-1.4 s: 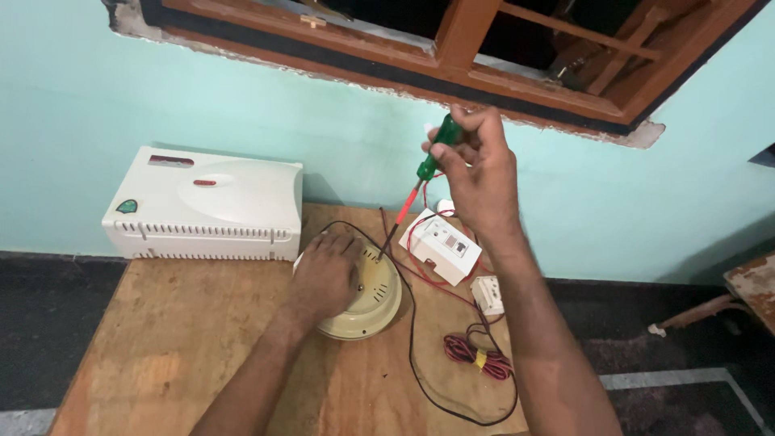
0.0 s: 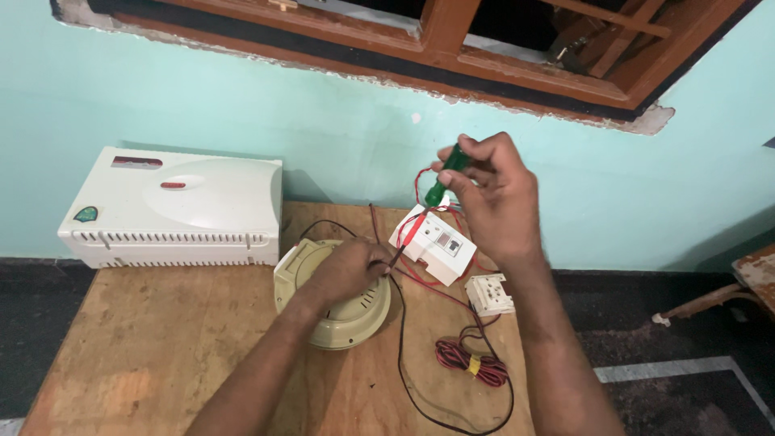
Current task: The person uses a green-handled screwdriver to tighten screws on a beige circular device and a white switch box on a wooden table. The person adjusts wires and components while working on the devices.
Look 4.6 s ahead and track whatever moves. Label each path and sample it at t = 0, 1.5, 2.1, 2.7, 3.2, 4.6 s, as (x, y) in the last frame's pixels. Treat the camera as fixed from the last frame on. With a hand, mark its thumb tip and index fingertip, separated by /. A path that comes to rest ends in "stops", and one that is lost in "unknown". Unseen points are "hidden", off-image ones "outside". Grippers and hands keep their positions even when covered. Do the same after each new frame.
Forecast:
green-handled screwdriver: (427, 208) (430, 202) (429, 204) (430, 205) (429, 206) (392, 225)
left hand: (387, 269)/(384, 266) (358, 259)/(351, 249) (358, 259)/(353, 249) (360, 259)/(353, 249) (357, 260)/(350, 252) (315, 290)/(281, 256)
right hand: (443, 174)/(462, 155) (464, 172)/(470, 142) (450, 174)/(467, 149) (451, 178)/(466, 155) (449, 173)/(467, 154) (418, 202)/(446, 161)

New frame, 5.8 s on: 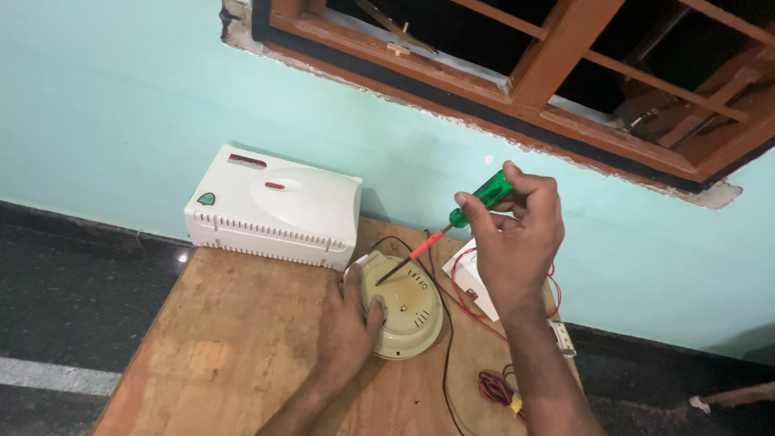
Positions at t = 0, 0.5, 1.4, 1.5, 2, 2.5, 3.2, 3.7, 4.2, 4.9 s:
green-handled screwdriver: (447, 228) (446, 225) (429, 221) (429, 221) (427, 220) (427, 214) (432, 215) (438, 216) (434, 213) (426, 212)
left hand: (379, 300)/(353, 262) (379, 300)/(354, 263) (377, 303)/(353, 264) (376, 303)/(353, 266) (376, 304)/(353, 265) (379, 300)/(354, 260) (379, 300)/(353, 262) (378, 301)/(354, 261) (378, 300)/(357, 259) (378, 300)/(372, 272)
right hand: (464, 194)/(502, 173) (465, 190)/(503, 173) (451, 185)/(470, 164) (451, 180)/(478, 165) (443, 185)/(472, 169) (444, 182)/(468, 162) (451, 170)/(483, 166) (460, 167)/(497, 164) (453, 180)/(477, 162) (442, 177)/(469, 159)

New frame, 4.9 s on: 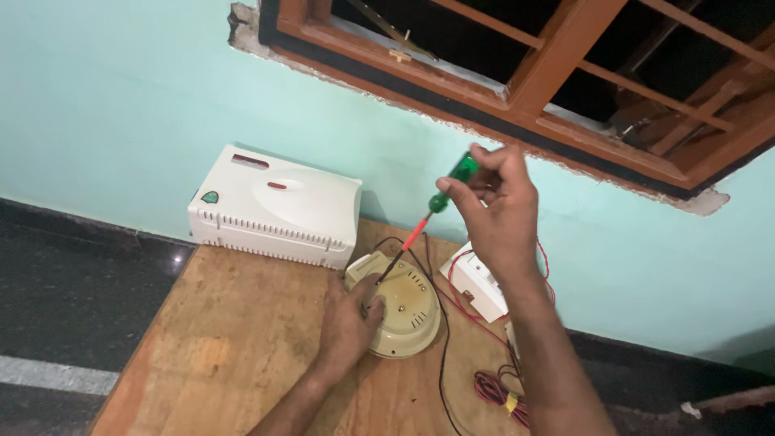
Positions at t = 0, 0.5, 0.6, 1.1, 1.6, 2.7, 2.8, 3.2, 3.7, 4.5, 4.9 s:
green-handled screwdriver: (430, 214) (433, 217) (429, 213) (434, 213) (437, 223) (485, 243) (484, 239) (488, 236) (484, 235) (483, 230) (493, 231)
left hand: (379, 300)/(374, 273) (381, 303)/(364, 266) (383, 301)/(364, 263) (383, 302)/(364, 263) (383, 301)/(366, 266) (425, 291)/(430, 282) (429, 287)/(431, 283) (430, 286)/(432, 281) (402, 284)/(418, 279) (396, 291)/(397, 278) (394, 291)/(397, 280)
right hand: (446, 181)/(473, 164) (450, 177)/(485, 168) (449, 183)/(472, 165) (452, 166)/(486, 162) (450, 177)/(486, 172) (512, 222)/(543, 191) (508, 216)/(538, 186) (515, 216)/(537, 183) (516, 202)/(532, 190) (516, 189)/(532, 190) (522, 188)/(545, 190)

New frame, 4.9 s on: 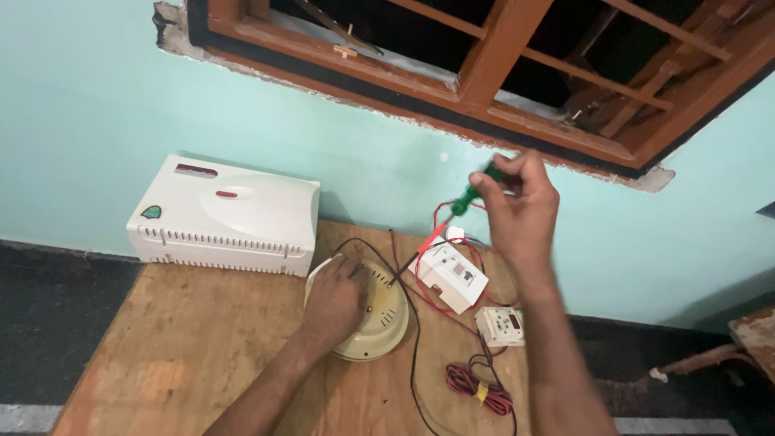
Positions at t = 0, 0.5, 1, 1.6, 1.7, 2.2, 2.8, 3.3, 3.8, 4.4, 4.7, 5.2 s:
green-handled screwdriver: (449, 219) (438, 220) (439, 215) (438, 215) (449, 219) (458, 217) (487, 299) (438, 257) (359, 238) (425, 286) (540, 344) (566, 369)
beige round device: (358, 309) (358, 309) (358, 309) (358, 309) (358, 309) (359, 304) (373, 293) (354, 214) (209, 159) (213, 169) (213, 183) (213, 174)
black power cord: (412, 378) (412, 378) (412, 378) (412, 378) (412, 378) (412, 378) (412, 378) (412, 378) (412, 378) (412, 378) (412, 378) (402, 333)
left hand: (363, 290)/(364, 279) (364, 291)/(366, 273) (364, 293)/(364, 277) (365, 288)/(366, 274) (364, 290)/(366, 277) (354, 304)/(289, 293) (354, 272)/(341, 268) (366, 216)/(362, 159) (226, 185)/(250, 160) (243, 213)/(246, 179) (260, 243)/(259, 198) (436, 391)/(443, 387)
right hand: (472, 173)/(495, 173) (457, 188)/(472, 176) (456, 176)/(474, 164) (457, 194)/(476, 179) (466, 179)/(493, 171) (481, 183)/(505, 161) (476, 242)/(467, 234) (389, 243)/(390, 205) (293, 213)/(292, 199) (357, 279)/(368, 274) (465, 311)/(473, 310) (502, 343)/(503, 340)

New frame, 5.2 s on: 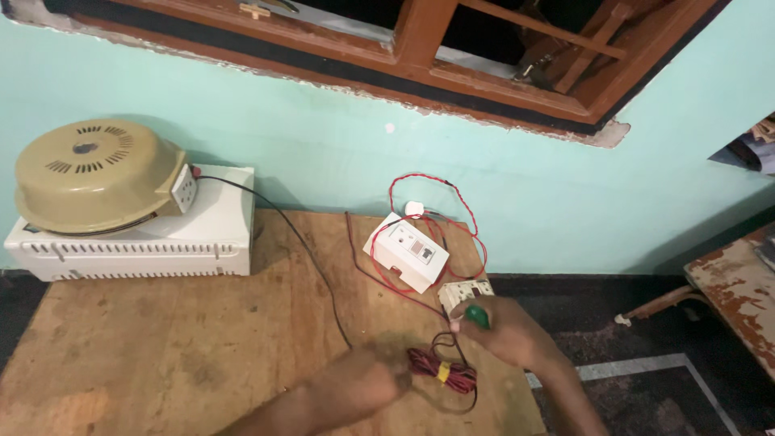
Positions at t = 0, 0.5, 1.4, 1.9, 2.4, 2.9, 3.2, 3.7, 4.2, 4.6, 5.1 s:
green-handled screwdriver: (523, 346) (535, 340) (252, 208) (319, 241) (391, 209) (462, 258) (510, 283) (512, 282) (524, 318) (545, 309) (528, 228)
small white switch box with red display: (466, 298) (466, 298) (466, 298) (466, 298) (466, 298) (466, 298) (466, 298) (466, 298) (459, 291) (461, 278) (350, 216)
red and black wire bundle with yellow tape: (443, 371) (443, 371) (443, 371) (443, 371) (443, 371) (443, 371) (443, 371) (443, 371) (398, 336) (405, 329) (312, 321)
black power cord: (345, 339) (281, 215) (38, 132) (251, 292) (276, 252) (32, 88) (298, 194) stops
left hand: (392, 391)/(400, 385) (364, 237)/(370, 229) outside/(13, 148) (143, 303)/(146, 303) (248, 307)/(256, 301) outside (35, 222)/(42, 248) (187, 298)/(178, 304) (403, 315)/(399, 317) (371, 285)/(368, 269) (301, 328)/(244, 241)
right hand: (458, 328)/(460, 324) (456, 318)/(457, 311) (190, 202)/(185, 183) (275, 229)/(292, 234) (348, 186)/(346, 188) (426, 209)/(427, 214) (471, 263)/(468, 260) (475, 268)/(484, 264) (467, 329)/(460, 277) (462, 317)/(462, 263) (398, 254)/(392, 143)

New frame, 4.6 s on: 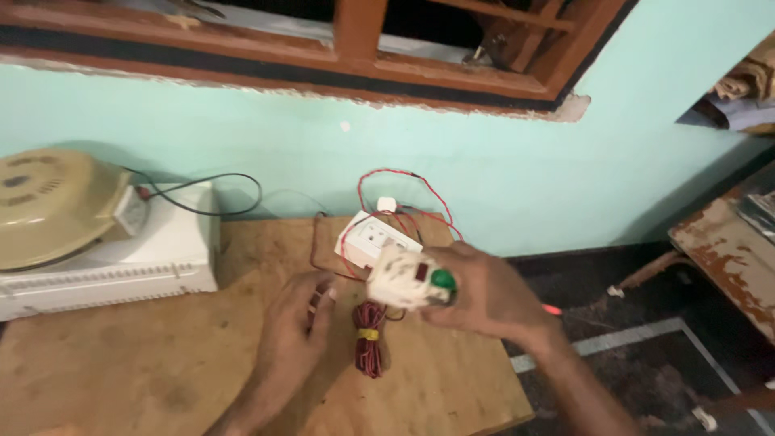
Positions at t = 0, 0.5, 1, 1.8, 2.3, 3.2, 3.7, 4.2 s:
green-handled screwdriver: (509, 299) (459, 222) (319, 289) (381, 287) (387, 324) (409, 293) (364, 330) (350, 331)
small white switch box with red display: (408, 279) (183, 258) (186, 313) (277, 288) (273, 343) (234, 372) (269, 354) (265, 350)
red and black wire bundle with yellow tape: (368, 334) (264, 334) (205, 368) (203, 379) (202, 380) (151, 389) stops
left hand: (332, 291)/(330, 275) (251, 345)/(182, 261) (206, 413)/(217, 396) (362, 315)/(359, 313) (236, 411)/(186, 392) (272, 398)/(261, 333) (305, 380)/(308, 323) (304, 380)/(307, 323)
right hand: (426, 316)/(424, 259) (333, 261)/(315, 145) (242, 308)/(281, 289) (302, 303)/(319, 273) (325, 355)/(315, 318) (438, 240)/(418, 234) (453, 259)/(431, 296) (422, 259)/(414, 295)

